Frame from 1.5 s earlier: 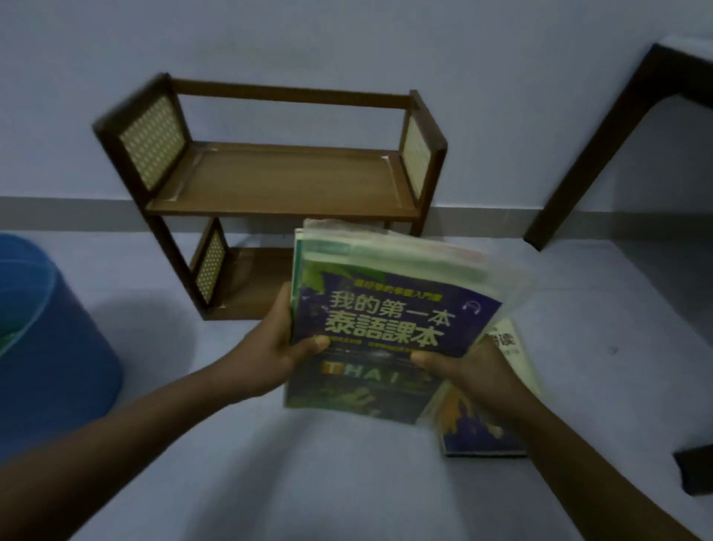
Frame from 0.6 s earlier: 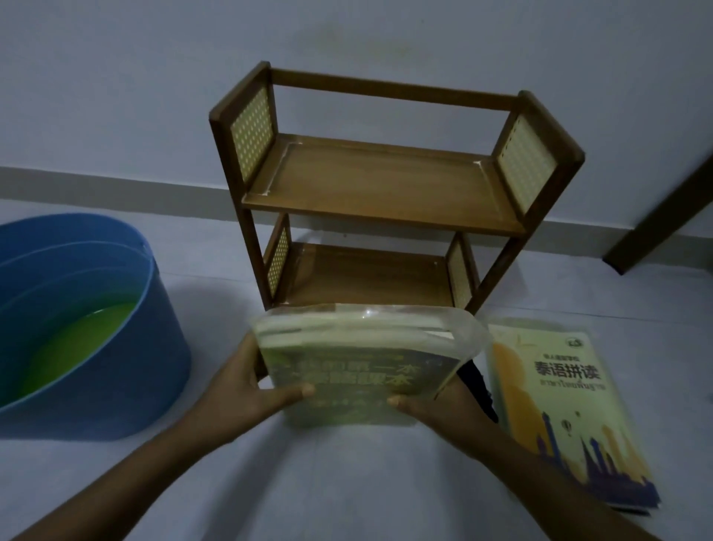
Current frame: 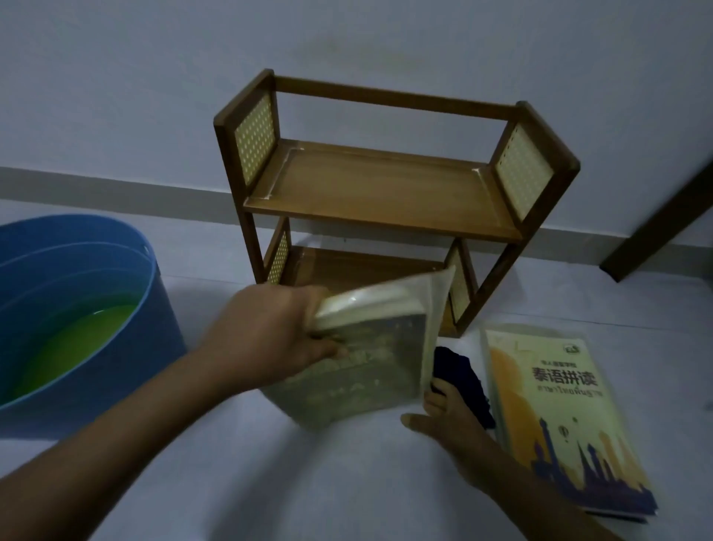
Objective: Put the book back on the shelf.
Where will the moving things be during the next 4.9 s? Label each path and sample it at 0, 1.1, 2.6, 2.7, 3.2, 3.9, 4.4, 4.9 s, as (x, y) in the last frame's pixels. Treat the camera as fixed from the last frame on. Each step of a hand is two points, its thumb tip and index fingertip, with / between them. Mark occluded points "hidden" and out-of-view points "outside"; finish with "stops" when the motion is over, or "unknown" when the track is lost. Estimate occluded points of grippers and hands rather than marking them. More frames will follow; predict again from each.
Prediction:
stack of books with purple cover: (362, 355) (342, 396) (388, 176) stops
stack of books with yellow cover: (566, 418) (566, 418) (566, 418) (566, 418) (566, 418) (588, 429) (658, 360) (375, 377)
left hand: (350, 339)/(345, 298) (280, 411)/(279, 373) (322, 200)/(303, 176) (318, 192)/(299, 179) (408, 300)/(365, 259) (558, 394)/(501, 373) (558, 337)/(546, 304) (321, 389)/(309, 359)
right hand: (397, 422)/(418, 373) (409, 432)/(413, 393) (462, 214)/(472, 190) (466, 212)/(474, 189) (554, 326)/(574, 299) (586, 403)/(589, 410) (636, 377)/(627, 344) (395, 408)/(408, 371)

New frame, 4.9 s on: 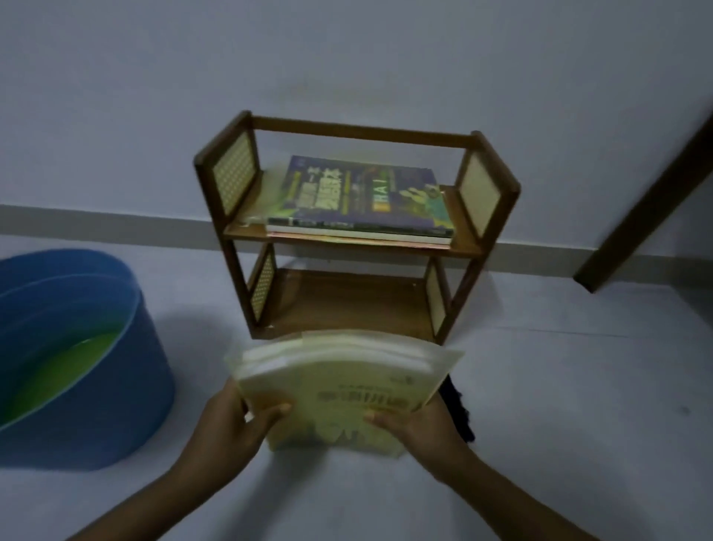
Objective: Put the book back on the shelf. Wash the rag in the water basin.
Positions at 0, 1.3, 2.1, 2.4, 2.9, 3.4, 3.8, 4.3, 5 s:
stack of books with yellow cover: (340, 390) (318, 401) (345, 318) (345, 298) (346, 298) (334, 307) stops
dark navy rag: (456, 409) (456, 409) (456, 409) (456, 409) (456, 409) (434, 414) (379, 380) (27, 368) outside
left hand: (292, 404)/(284, 377) (252, 417)/(254, 383) (296, 326)/(290, 321) (298, 301)/(295, 289) (309, 336)/(289, 286) (315, 397)/(293, 356) (369, 351)/(375, 336) (105, 325)/(87, 297) outside
right hand: (368, 421)/(379, 385) (388, 433)/(400, 414) (402, 333)/(402, 328) (399, 316)/(400, 307) (387, 341)/(400, 304) (418, 401)/(447, 402) (379, 380)/(367, 351) (125, 297)/(96, 287) outside

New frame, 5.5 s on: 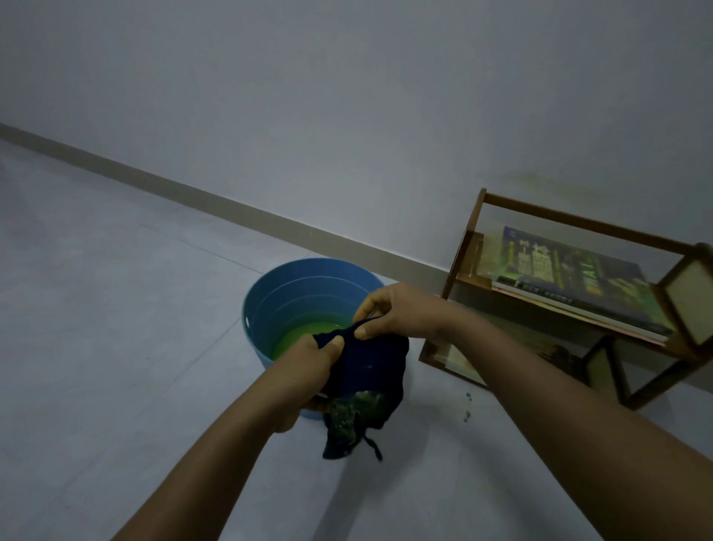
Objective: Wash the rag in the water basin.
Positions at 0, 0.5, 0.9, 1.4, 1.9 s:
dark navy rag: (363, 382) (356, 379) (328, 377) (326, 403) (331, 404)
left hand: (339, 333)/(352, 339) (335, 344)/(344, 340) (318, 332)/(306, 324) (343, 393)/(337, 363) (337, 397)/(324, 387)
right hand: (356, 331)/(355, 322) (353, 331)/(355, 324) (325, 374)/(332, 349) (340, 377)/(335, 333) (350, 386)/(353, 380)

